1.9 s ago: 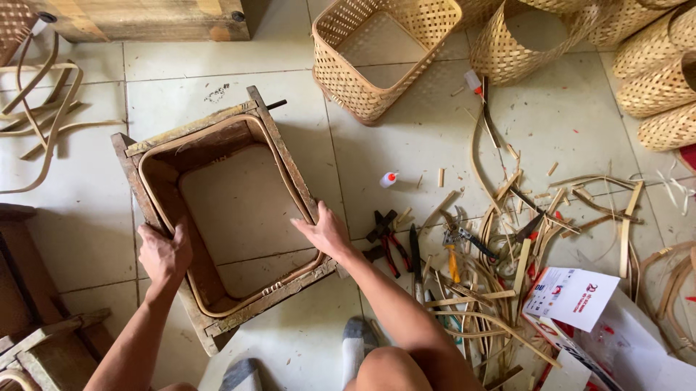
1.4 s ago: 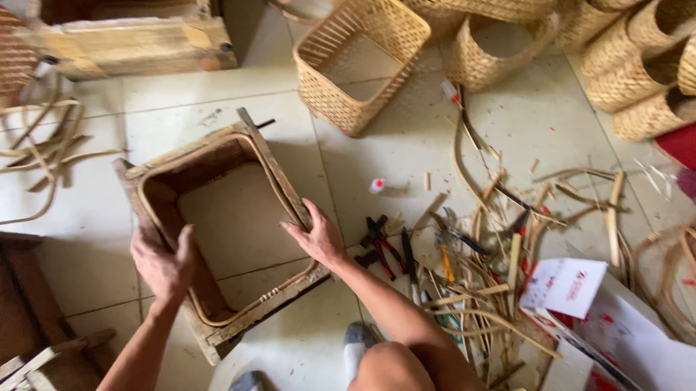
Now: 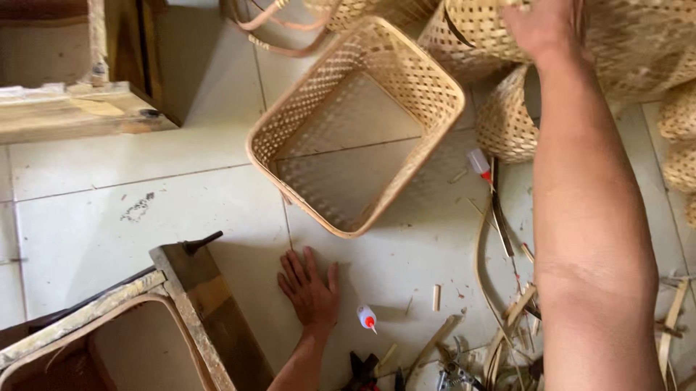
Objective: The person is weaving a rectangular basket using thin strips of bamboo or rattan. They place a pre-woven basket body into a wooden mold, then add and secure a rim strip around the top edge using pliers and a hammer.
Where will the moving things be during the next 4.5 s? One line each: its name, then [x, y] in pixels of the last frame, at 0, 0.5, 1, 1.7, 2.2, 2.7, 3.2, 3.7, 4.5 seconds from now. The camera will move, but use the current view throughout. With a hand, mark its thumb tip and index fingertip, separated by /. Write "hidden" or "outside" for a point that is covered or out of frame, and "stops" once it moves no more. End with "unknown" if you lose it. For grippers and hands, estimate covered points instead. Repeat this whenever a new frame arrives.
rectangular wooden mold: [136, 331] [136, 331] [136, 331] [136, 331] [136, 331] [136, 331] [136, 331] [136, 331] [208, 352]
woven bamboo basket body: [495, 27] [559, 62] outside outside outside outside outside outside outside
left hand: [333, 268]/[304, 250] [338, 266]/[300, 246] outside outside outside outside outside outside outside
right hand: [508, 17]/outside [639, 187]/[642, 191] outside outside outside outside outside outside outside

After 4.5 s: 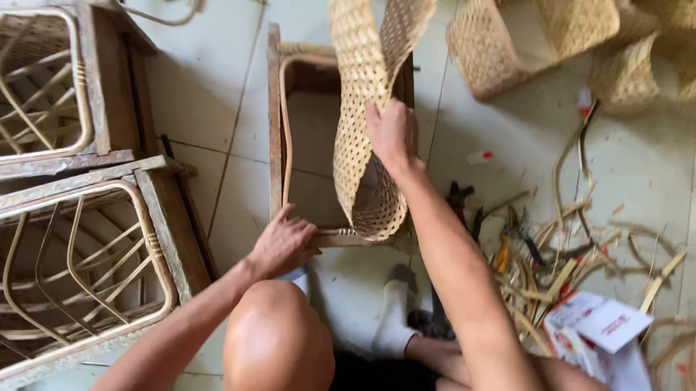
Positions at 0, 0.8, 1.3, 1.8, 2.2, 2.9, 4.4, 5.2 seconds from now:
woven bamboo basket body: [370, 114] [368, 129] [367, 149] [363, 161] [351, 155] [338, 159] [332, 170] [331, 170]
right hand: [369, 103]/[374, 118] [365, 131]/[372, 152] [367, 164]/[368, 185] [368, 170]/[369, 186] [356, 165]/[358, 174] [343, 153]/[344, 160] [386, 173]/[378, 180] [395, 249]/[386, 238]

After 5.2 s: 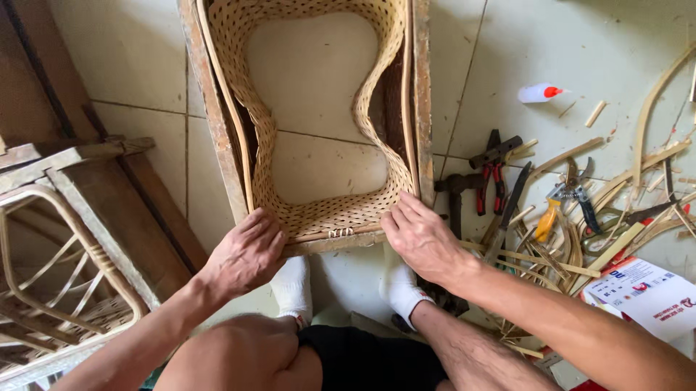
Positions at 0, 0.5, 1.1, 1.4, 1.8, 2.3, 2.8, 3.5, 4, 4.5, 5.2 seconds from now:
woven bamboo basket body: [318, 117] [310, 105] [318, 102] [317, 103] [318, 97] [320, 111] [317, 115] [312, 105] [321, 105] [324, 136] [324, 103]
left hand: [279, 251]/[281, 227] [222, 37]/outside [231, 7]/outside outside [209, 1]/outside [204, 6]/outside [380, 45]/[394, 51] [385, 77]/[383, 62] [390, 80]/[383, 75] [384, 112]/[373, 94] [277, 117]/[188, 78]
right hand: [397, 222]/[386, 208] [251, 134]/[260, 101] [273, 129]/[266, 119] [272, 129]/[265, 124] [263, 124]/[264, 112] [397, 7]/outside [393, 4]/[415, 1] [380, 60]/[435, 46] [389, 19]/[432, 4] [394, 98]/[417, 82] [277, 94]/[262, 87]

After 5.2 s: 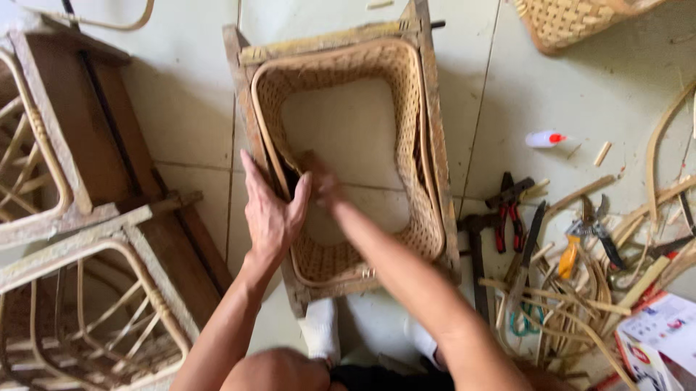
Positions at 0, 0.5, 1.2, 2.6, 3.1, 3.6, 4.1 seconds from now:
woven bamboo basket body: [350, 163] [350, 160] [337, 157] [359, 159] [339, 169] [340, 160] [351, 158]
left hand: [310, 179]/[237, 150] [296, 175]/[246, 143] [285, 176]/[240, 140] [429, 149]/[420, 135] [286, 188]/[249, 168] [279, 186]/[249, 165] [292, 187]/[262, 167]
right hand: [308, 156]/[295, 148] [290, 154]/[280, 144] [339, 151]/[338, 125] [432, 133]/[451, 138] [304, 177]/[307, 164] [418, 135]/[440, 124] [428, 123]/[439, 118]

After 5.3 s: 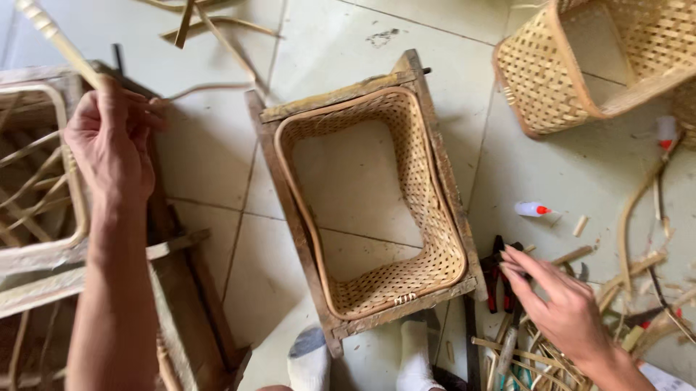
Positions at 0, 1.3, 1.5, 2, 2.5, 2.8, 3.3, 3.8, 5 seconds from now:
rectangular wooden mold: [368, 204] [366, 212] [379, 231] [376, 244] stops
woven bamboo basket body: [368, 204] [370, 213] [382, 234] [382, 244] stops
bent rattan rim strip: [136, 96] [524, 259] [445, 245] [385, 247] [383, 237] [390, 235] [384, 221] [379, 222] [364, 236]
left hand: [93, 83]/[125, 101] [306, 152]/[276, 166] [284, 219]/[258, 237] [324, 311]/[324, 307] [360, 222]/[358, 212] [375, 202]/[384, 194] [365, 212]/[372, 202] [360, 214]/[369, 201] [350, 252]/[362, 229]
right hand: [512, 279]/[514, 250] [629, 340]/[632, 308] [540, 284]/[547, 255] [470, 243]/[466, 224] [472, 243]/[473, 235] [478, 249]/[484, 243] [467, 209]/[465, 218] [456, 217]/[450, 225] [404, 263]/[406, 255]

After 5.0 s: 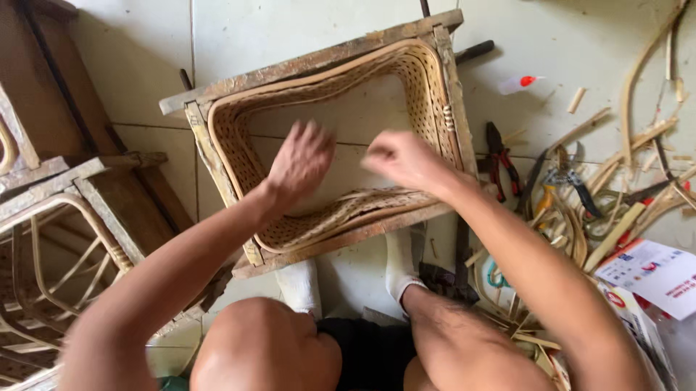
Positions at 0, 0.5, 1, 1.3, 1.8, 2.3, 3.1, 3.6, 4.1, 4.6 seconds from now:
rectangular wooden mold: [332, 143] [332, 143] [332, 143] [332, 143] [332, 143] [316, 161] [302, 107] [302, 110] [316, 119] [310, 117]
woven bamboo basket body: [335, 146] [335, 146] [323, 142] [324, 147] [324, 148] [318, 161] [304, 105] [304, 110] [316, 119] [310, 117]
bent rattan rim strip: [332, 141] [328, 160] [323, 147] [326, 145] [325, 147] [319, 158] [306, 108] [302, 113] [311, 120] [308, 120]
left hand: [318, 160]/[329, 134] [283, 224]/[283, 199] [318, 220]/[300, 211] [338, 257]/[325, 191] [330, 252]/[327, 200] [325, 251]/[335, 212] [293, 209]/[289, 183] [295, 205]/[284, 163] [202, 119]/[186, 124] [207, 141]/[185, 139]
right hand: [372, 166]/[376, 157] [321, 205]/[338, 195] [324, 142]/[320, 142] [326, 90]/[316, 90] [328, 204]/[335, 197] [335, 219]/[339, 213] [345, 209]/[339, 181] [343, 200]/[340, 152] [297, 51]/[316, 37] [342, 55]/[346, 8]

